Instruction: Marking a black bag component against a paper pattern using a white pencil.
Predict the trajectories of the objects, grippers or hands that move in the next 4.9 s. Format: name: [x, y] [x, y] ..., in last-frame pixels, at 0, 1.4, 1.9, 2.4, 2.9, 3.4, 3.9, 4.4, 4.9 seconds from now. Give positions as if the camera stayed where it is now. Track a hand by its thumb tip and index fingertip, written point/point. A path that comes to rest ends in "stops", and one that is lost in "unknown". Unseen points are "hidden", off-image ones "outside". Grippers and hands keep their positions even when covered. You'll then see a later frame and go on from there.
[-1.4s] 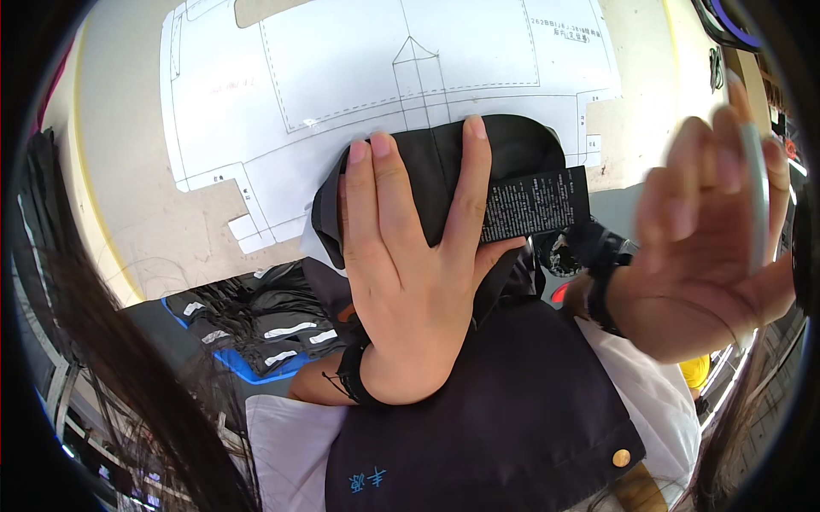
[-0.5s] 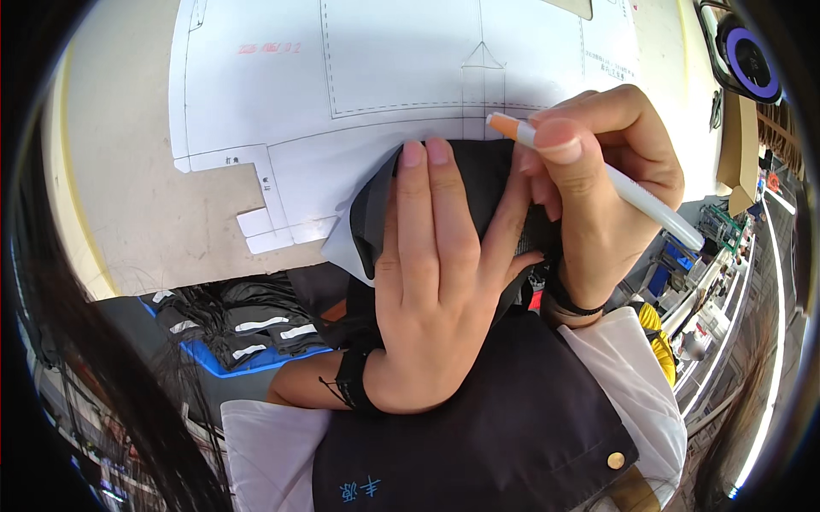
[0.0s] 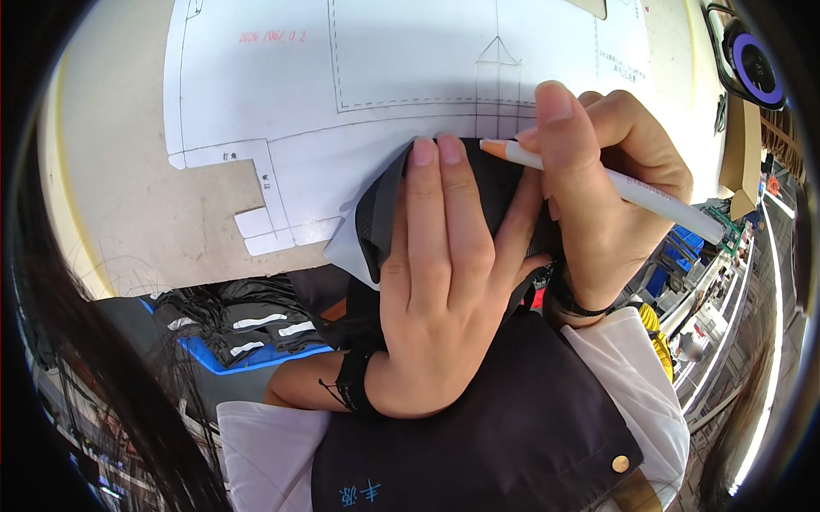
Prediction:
white marking pencil: [605, 182] [651, 201] [625, 187] [623, 185] [641, 175] [655, 171] [692, 285] [640, 333] [625, 307]
black fabric bag lining: [468, 218] [474, 214] [465, 218] [461, 220] [473, 215] [484, 237] [536, 381] [535, 448] [355, 483]
left hand: [553, 236]/[520, 175] [539, 230]/[524, 160] [551, 245]/[516, 164] [531, 247]/[511, 179] [569, 267]/[524, 160] [437, 209]/[439, 130] [428, 389]/[384, 462] outside outside
right hand: [540, 96]/[548, 154] [694, 118]/[605, 152] [585, 96]/[581, 161] [581, 106]/[572, 160] [648, 80]/[608, 135] [648, 89]/[620, 87] [725, 235]/[704, 177] [595, 337]/[643, 239] [549, 322]/[590, 241]

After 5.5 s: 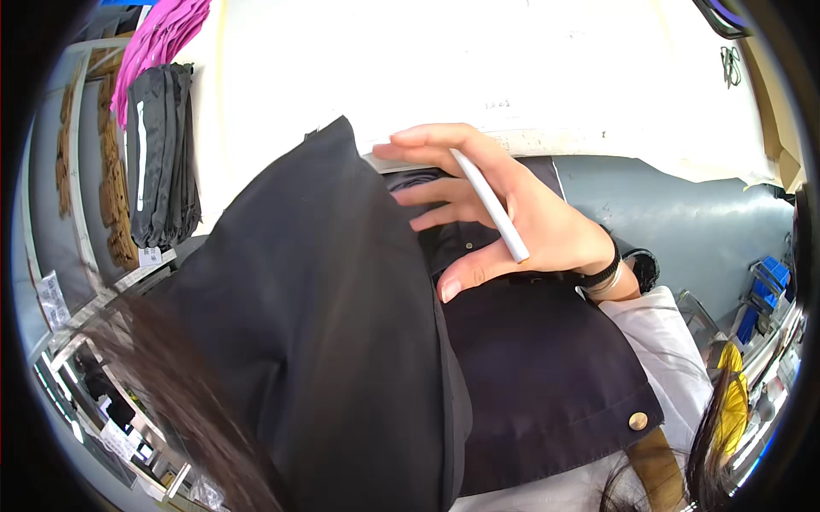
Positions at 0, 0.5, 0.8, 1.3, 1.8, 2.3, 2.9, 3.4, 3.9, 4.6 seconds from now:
white marking pencil: [487, 198] [641, 122] [650, 166] [634, 201] [575, 224] [563, 154] [551, 135] [556, 142] [580, 131] [583, 128]
black fabric bag lining: [320, 320] [465, 176] [519, 140] [485, 160] [482, 249] [476, 183] [466, 157] [475, 163] [472, 162] [467, 160]
left hand: [326, 451]/[307, 394] [357, 474]/[355, 378] [442, 299]/[400, 275] [427, 221]/[430, 203] [396, 224]/[400, 208] [399, 132]/[393, 139] [400, 118]/[370, 97] [485, 165]/[461, 115] [493, 173]/[492, 118] [500, 179]/[499, 120]
right hand: [448, 301]/[409, 137] [597, 84]/[582, 41] [563, 150]/[596, 95] [543, 188]/[573, 157] [521, 200]/[513, 181] [496, 130]/[518, 119] [495, 122]/[520, 108] [504, 122]/[521, 115] [524, 108]/[539, 103] [526, 108]/[538, 101]

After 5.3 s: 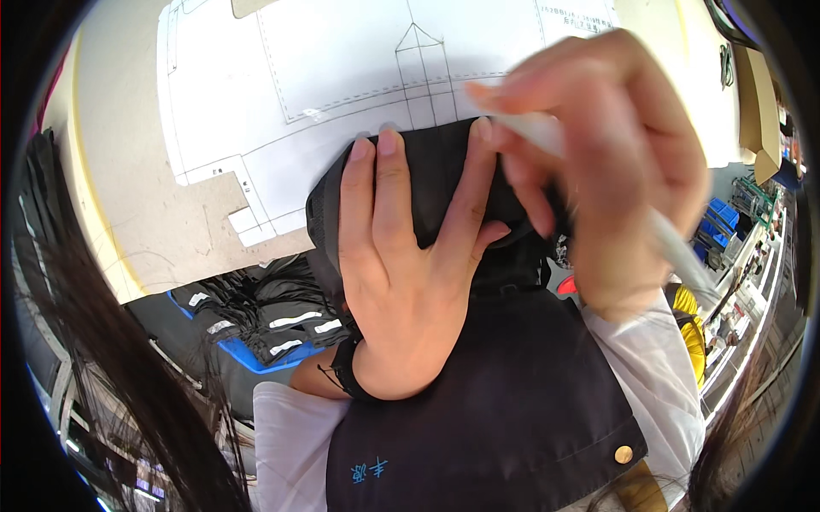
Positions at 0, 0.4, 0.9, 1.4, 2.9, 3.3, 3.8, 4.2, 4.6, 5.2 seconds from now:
white marking pencil: [602, 179] [541, 139] [530, 133] [511, 140] [526, 139] [575, 138] [568, 134] [574, 137] [581, 133] [599, 101]
black fabric bag lining: [429, 205] [431, 204] [436, 206] [432, 205] [434, 204] [428, 202] [434, 204] [435, 204] [429, 202] [463, 252]
left hand: [472, 210]/[480, 149] [499, 213]/[465, 169] [504, 216]/[473, 167] [500, 214]/[469, 165] [499, 207]/[471, 170] [493, 209]/[473, 149] [508, 218]/[474, 157] [507, 216]/[474, 163] [492, 209]/[470, 152] [407, 231]/[385, 212]
right hand: [622, 39]/[535, 80] [420, 98]/[447, 113] [450, 58]/[481, 108] [463, 79]/[478, 126] [461, 78]/[484, 125] [524, 44]/[539, 122] [502, 57]/[530, 130] [499, 63]/[522, 129] [605, 29]/[538, 83] [573, 16]/outside

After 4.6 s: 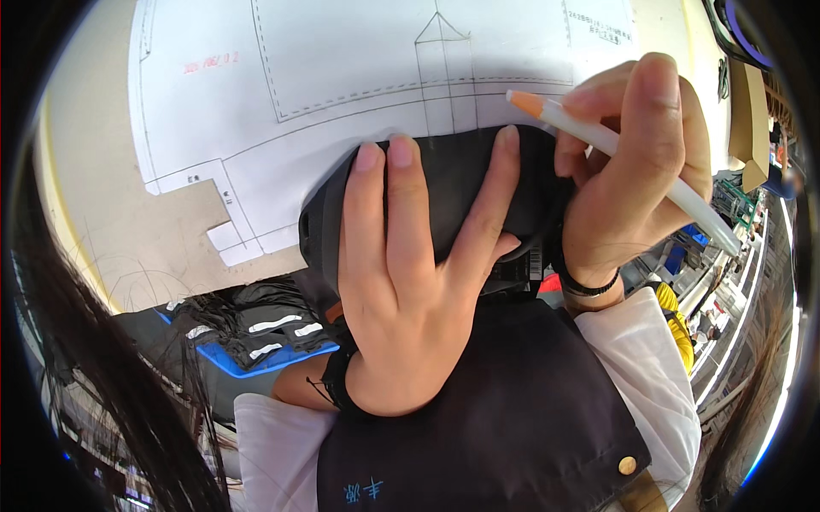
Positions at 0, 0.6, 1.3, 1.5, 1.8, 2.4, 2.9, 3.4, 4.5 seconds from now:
white marking pencil: [628, 156] [642, 124] [681, 188] [692, 163] [717, 147] [745, 170] [726, 124] hidden hidden
black fabric bag lining: [446, 211] [483, 262] [682, 173] [734, 112] outside hidden [683, 69] hidden hidden
left hand: [514, 222]/[495, 159] [419, 241]/[402, 222] unknown
right hand: [670, 58]/[584, 96] [642, 39]/[607, 7] [638, 196]/[680, 68] [689, 97]/[688, 60] [723, 92]/[690, 27] [732, 155]/[733, 62] [742, 83]/[710, 44] unknown

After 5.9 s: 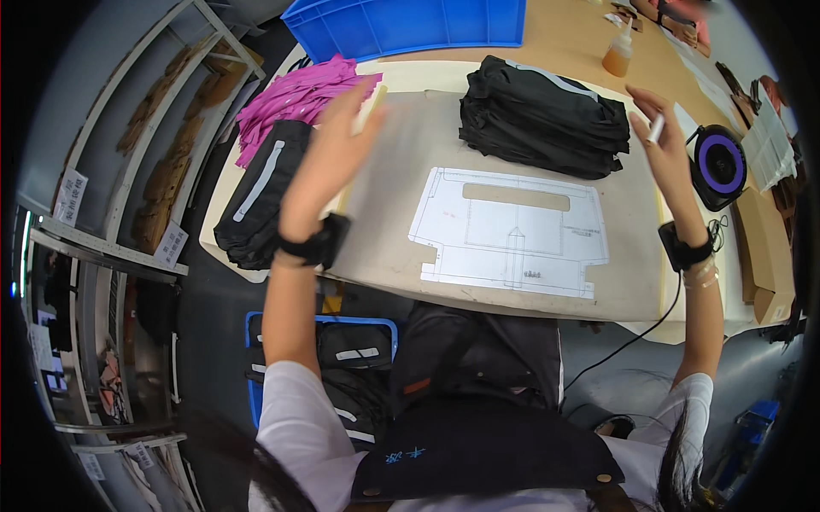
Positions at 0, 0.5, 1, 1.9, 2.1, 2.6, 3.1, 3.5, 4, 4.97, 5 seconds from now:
white marking pencil: [657, 128] [675, 223] [604, 322] [609, 317] [596, 314] [587, 334] [586, 314] [579, 301] [570, 286] stops
black fabric bag lining: [263, 192] [271, 189] [414, 183] [513, 283] [514, 292] [497, 351] [509, 324] [505, 316] [501, 311] [507, 309] [507, 308]
left hand: [386, 110]/[371, 79] [231, 204]/[226, 201] [407, 290]/[417, 276] [441, 280]/[441, 272] [461, 290]/[469, 283] [442, 309]/[443, 297] [471, 278]/[477, 285] [475, 269]/[471, 271] [466, 262]/[463, 249] [531, 310]/[512, 269] [533, 311]/[513, 269]
right hand: [632, 117]/[635, 93] [651, 202]/[643, 188] [584, 304]/[571, 266] [591, 290]/[594, 272] [561, 292]/[572, 271] [561, 319]/[556, 304] [572, 293]/[563, 282] [546, 281]/[555, 276] [528, 281]/[556, 283] [542, 276]/[555, 270] [543, 274]/[555, 268]

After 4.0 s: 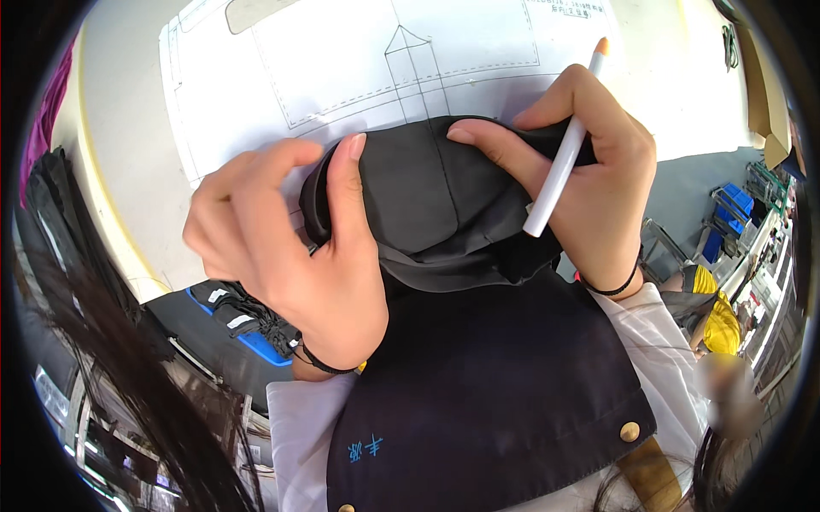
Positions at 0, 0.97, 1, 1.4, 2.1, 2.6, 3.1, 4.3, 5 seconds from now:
white marking pencil: [571, 138] [583, 137] [581, 136] [579, 136] [593, 126] [587, 114] [572, 82] [516, 125] [512, 123]
black fabric bag lining: [436, 205] [446, 188] [444, 188] [435, 188] [430, 185] [442, 187] [428, 190] [440, 195] [440, 197]
left hand: [324, 149]/[297, 139] [501, 212]/[430, 125] [506, 214]/[431, 124] [511, 217]/[454, 127] [502, 203]/[462, 127] [510, 196]/[479, 125] [491, 191]/[460, 124] [494, 187]/[461, 153] [493, 185]/[462, 158]
right hand: [472, 132]/[538, 132] [500, 110]/[530, 102] [500, 109]/[530, 100] [498, 110]/[530, 108] [517, 104]/[545, 86] [584, 27]/[523, 2] [569, 11]/[491, 1] [426, 65]/[461, 112] [428, 73]/[462, 114]

